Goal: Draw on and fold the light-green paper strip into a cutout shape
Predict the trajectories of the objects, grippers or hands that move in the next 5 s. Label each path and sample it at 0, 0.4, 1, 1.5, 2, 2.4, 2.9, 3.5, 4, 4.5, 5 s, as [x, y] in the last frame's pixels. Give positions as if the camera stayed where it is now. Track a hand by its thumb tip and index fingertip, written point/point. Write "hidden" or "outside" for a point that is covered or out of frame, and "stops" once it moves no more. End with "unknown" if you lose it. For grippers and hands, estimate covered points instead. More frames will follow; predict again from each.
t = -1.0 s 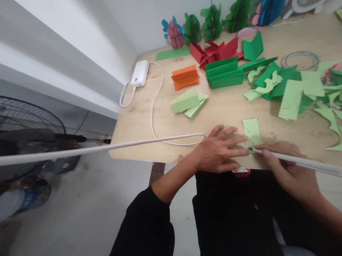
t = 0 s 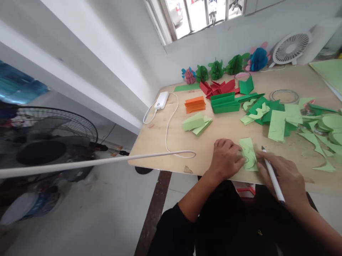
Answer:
white pen: [273, 174] [270, 174] [269, 173] [271, 171] [257, 159] [321, 132] [270, 171] [267, 170] [272, 166] [270, 169] [273, 172]
folded light-green paper strip: [248, 154] [248, 154] [248, 154] [248, 154] [246, 150] [294, 123] stops
curvy light-green paper template: [246, 156] [245, 158] [238, 156] [244, 160] [239, 164] [238, 163] [234, 158] [233, 159] [241, 153] stops
folded light-green paper strip: [193, 122] [193, 122] [193, 122] [193, 122] [193, 122] [193, 122] [193, 122] [193, 122] [193, 122] [197, 122] [211, 131]
left hand: [245, 159]/[241, 152] [242, 158]/[241, 158] [222, 155]/[223, 151] [241, 162]/[242, 159] [233, 163]/[236, 162] [231, 163]/[237, 162] [234, 162]/[232, 151] [227, 160]/[228, 158] [241, 155]/[241, 142] [197, 129]/[197, 122] [212, 138]/[212, 139]
right hand: [258, 165]/[257, 156] [258, 164]/[256, 156] [257, 164]/[255, 154] [257, 162]/[254, 152] [251, 150]/[251, 145] [308, 121]/[303, 115] [255, 166]/[249, 155] [254, 165]/[249, 153] [250, 159]/[249, 149] [249, 161]/[249, 151] [252, 161]/[251, 153]

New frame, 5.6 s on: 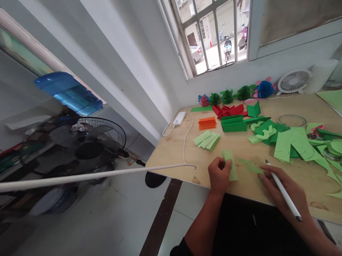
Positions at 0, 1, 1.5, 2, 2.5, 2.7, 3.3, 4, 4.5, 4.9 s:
white pen: [283, 190] [280, 185] [277, 192] [283, 201] [277, 204] [273, 200] [271, 202] [269, 199] [264, 200] [264, 200]
curvy light-green paper template: [251, 167] [251, 165] [248, 172] [251, 176] [250, 178] [248, 177] [247, 177] [246, 178] [246, 177] [247, 180]
folded light-green paper strip: [230, 165] [240, 168] [245, 173] [247, 173] [247, 174] [245, 173] [245, 172] [243, 171] [244, 170] [246, 174]
left hand: [230, 160]/[227, 169] [232, 170]/[239, 164] [242, 174]/[241, 178] [240, 177]/[243, 177] [241, 178]/[243, 178] [242, 178]/[242, 179] [244, 179]/[242, 178] [243, 177]/[242, 178] [238, 166]/[241, 164] [239, 163]/[244, 163]
right hand: [260, 175]/[263, 169] [256, 168]/[260, 166] [254, 174]/[257, 172] [263, 186]/[262, 179] [263, 193]/[258, 182] [261, 193]/[255, 180] [260, 193]/[252, 181] [257, 191]/[251, 178] [254, 192]/[246, 178] [255, 192]/[247, 179]

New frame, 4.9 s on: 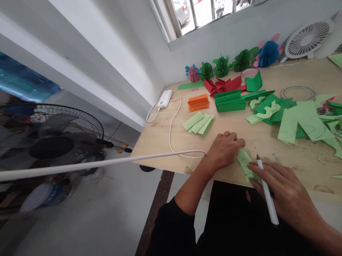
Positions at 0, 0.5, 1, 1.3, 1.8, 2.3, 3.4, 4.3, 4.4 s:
white pen: [267, 191] [263, 186] [260, 181] [261, 181] [262, 179] [253, 171] [288, 170] [293, 193] [288, 190]
curvy light-green paper template: [246, 167] [242, 167] [240, 165] [240, 164] [240, 165] [238, 161] [262, 159] [254, 164] [254, 163]
folded light-green paper strip: [246, 163] [242, 165] [239, 163] [240, 162] [238, 165] [237, 165] [243, 163] [250, 160] [249, 160]
left hand: [237, 148]/[241, 148] [230, 152]/[231, 152] [225, 153]/[231, 152] [227, 155]/[231, 153] [225, 158]/[225, 160] [233, 163]/[231, 163] [237, 167]/[242, 165] [246, 171]/[246, 167] [247, 171]/[246, 167]
right hand: [255, 181]/[247, 168] [253, 179]/[245, 167] [252, 173]/[244, 162] [251, 172]/[245, 162] [250, 170]/[246, 161] [244, 161]/[239, 155] [262, 151]/[263, 148] [272, 177]/[268, 164] [270, 177]/[266, 166]

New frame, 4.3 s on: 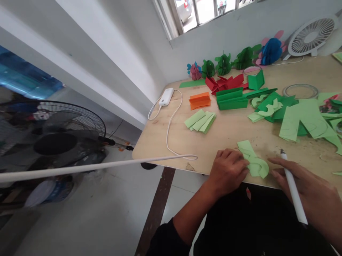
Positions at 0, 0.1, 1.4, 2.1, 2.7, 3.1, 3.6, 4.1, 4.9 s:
white pen: [293, 188] [288, 186] [274, 179] [267, 177] stops
right hand: [273, 173]/[269, 161] [271, 173]/[267, 163] [261, 169]/[257, 159] [258, 170]/[250, 159] [258, 172]/[250, 160] [258, 172]/[251, 160] [258, 172]/[251, 161] [257, 173]/[251, 160] [264, 170]/[252, 161]

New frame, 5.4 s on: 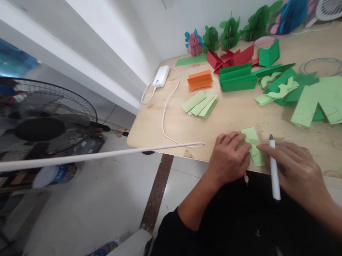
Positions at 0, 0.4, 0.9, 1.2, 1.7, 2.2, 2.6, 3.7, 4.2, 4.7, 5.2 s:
left hand: [247, 153]/[249, 148] [258, 160]/[253, 148] [258, 163]/[253, 153] [258, 164]/[253, 154] [258, 166]/[254, 157] [257, 166]/[254, 157] [255, 164]/[254, 157] [249, 158]/[253, 156] [248, 159]/[253, 155] [248, 159]/[253, 156] [253, 156]/[252, 149]

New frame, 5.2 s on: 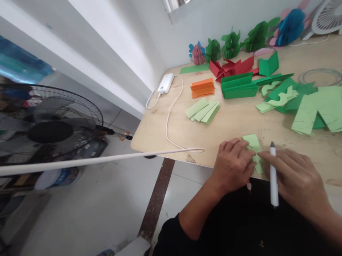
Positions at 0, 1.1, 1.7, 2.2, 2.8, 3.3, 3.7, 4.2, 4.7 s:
left hand: [254, 162]/[253, 155] [256, 163]/[252, 152] [253, 161]/[251, 152] [249, 164]/[252, 153] [247, 163]/[248, 158] [251, 170]/[251, 166] stops

